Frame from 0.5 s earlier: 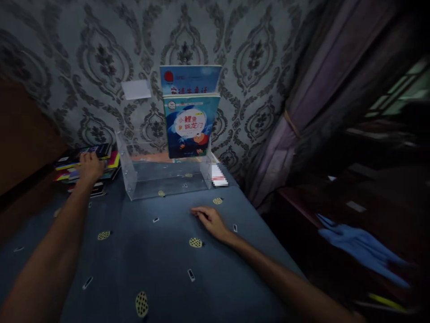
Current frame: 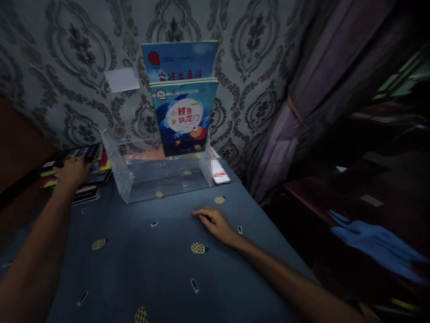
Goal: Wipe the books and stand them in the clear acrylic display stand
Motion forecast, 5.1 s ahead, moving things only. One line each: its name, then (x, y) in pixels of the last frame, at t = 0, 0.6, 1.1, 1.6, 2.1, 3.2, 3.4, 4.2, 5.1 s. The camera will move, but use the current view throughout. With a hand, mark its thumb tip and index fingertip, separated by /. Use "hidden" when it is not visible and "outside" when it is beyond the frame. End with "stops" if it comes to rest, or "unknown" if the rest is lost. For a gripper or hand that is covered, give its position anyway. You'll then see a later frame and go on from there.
dark blue glossy magazine: (70, 158) (75, 157) (69, 168) (76, 194) (80, 230) (189, 234) (189, 235) (189, 230) (190, 231)
right hand: (199, 216)/(190, 216) (198, 215)/(190, 217) (198, 216)/(190, 217) (198, 217)/(190, 217) (198, 218)/(189, 218) (202, 214)/(193, 209) (201, 217)/(192, 212) (200, 219)/(191, 216) (199, 202)/(190, 199)

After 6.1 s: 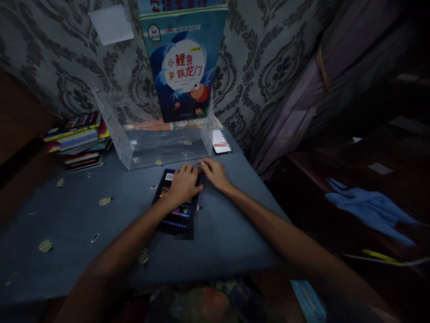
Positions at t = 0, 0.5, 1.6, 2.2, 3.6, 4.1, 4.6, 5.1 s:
dark blue glossy magazine: (177, 200) (166, 199) (170, 202) (176, 190) (176, 188) stops
left hand: (200, 184)/(196, 174) (197, 185)/(195, 180) (177, 236)/(190, 199) (194, 218)/(195, 196) (197, 209)/(196, 201) (193, 181)/(194, 174) (190, 170)/(191, 164) (162, 172)/(164, 167)
right hand: (201, 163)/(196, 164) (201, 165)/(197, 170) (198, 173)/(194, 176) (195, 175)/(188, 172) (202, 202)/(194, 201) (204, 207)/(196, 206) (205, 205)/(195, 205) (191, 197)/(183, 195)

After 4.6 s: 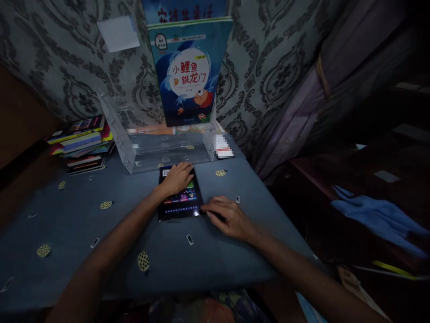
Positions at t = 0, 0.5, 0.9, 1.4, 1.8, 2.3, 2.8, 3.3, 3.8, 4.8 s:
left hand: (192, 175)/(193, 169) (163, 177)/(166, 172) (163, 178)/(167, 172) (163, 178)/(166, 171) (163, 178)/(167, 172) (163, 178)/(167, 172) (163, 178)/(166, 171) (164, 178)/(169, 172) (185, 199)/(198, 196) (197, 214)/(198, 210)
right hand: (207, 212)/(198, 211) (193, 202)/(185, 201) (168, 186)/(165, 173) (185, 179)/(184, 168) (166, 213)/(156, 206) (180, 232)/(166, 214) (185, 185)/(181, 173) (189, 176)/(182, 170) (190, 176)/(182, 170) (193, 188)/(186, 177)

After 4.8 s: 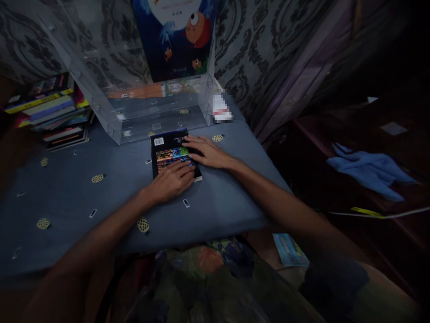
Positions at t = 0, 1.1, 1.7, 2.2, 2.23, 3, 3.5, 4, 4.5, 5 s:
dark blue glossy magazine: (175, 157) (175, 159) (174, 159) (174, 159) (174, 160) (175, 155) (178, 154) (185, 161) stops
left hand: (193, 179)/(195, 176) (169, 155)/(166, 143) (169, 154)/(164, 142) (161, 147)/(157, 135) (158, 145)/(153, 134) (159, 146)/(161, 140) (159, 165)/(169, 156) (160, 171)/(176, 160) (160, 150)/(165, 144) (160, 150)/(164, 143)
right hand: (188, 155)/(180, 144) (184, 157)/(181, 140) (185, 167)/(182, 148) (188, 176)/(186, 156) (188, 176)/(187, 156) (191, 167)/(190, 151) (195, 144)/(190, 142) (201, 147)/(188, 147) (167, 157)/(159, 147) (188, 145)/(184, 135)

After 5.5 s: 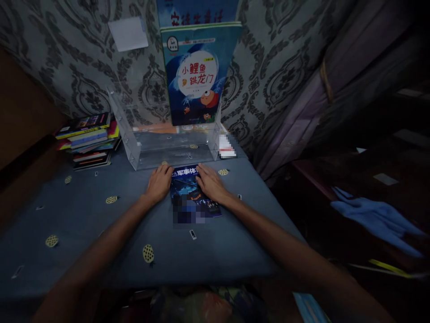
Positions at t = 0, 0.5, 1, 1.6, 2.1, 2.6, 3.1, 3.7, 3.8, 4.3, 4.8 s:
left hand: (170, 175)/(176, 171) (171, 179)/(175, 173) (178, 179)/(180, 173) (200, 185)/(207, 180) (206, 194)/(212, 190) (212, 208)/(218, 203) (213, 219)/(224, 216) (167, 175)/(176, 169) (167, 175)/(176, 169) (172, 178)/(180, 172) (173, 180)/(176, 175)
right hand: (196, 177)/(192, 167) (201, 174)/(194, 167) (203, 167)/(196, 162) (203, 166)/(196, 162) (203, 171)/(196, 163) (202, 174)/(194, 165) (201, 174)/(193, 169) (178, 196)/(170, 192) (169, 208)/(162, 201) (177, 202)/(174, 185) (191, 183)/(195, 170)

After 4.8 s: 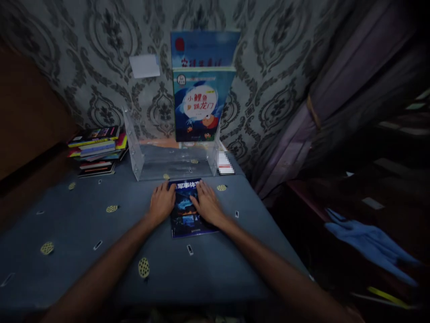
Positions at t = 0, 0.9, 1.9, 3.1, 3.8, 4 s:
dark blue glossy magazine: (191, 206) (192, 202) (194, 203) (199, 177) (203, 126) (204, 130)
left hand: (173, 192)/(176, 187) (176, 173)/(181, 177) (190, 199)/(181, 182) (194, 181)/(177, 165) (198, 133)/(180, 121) (196, 135)/(182, 126)
right hand: (191, 196)/(195, 183) (195, 189)/(195, 179) (200, 203)/(216, 175) (211, 182)/(215, 168) (218, 130)/(216, 118) (217, 132)/(213, 126)

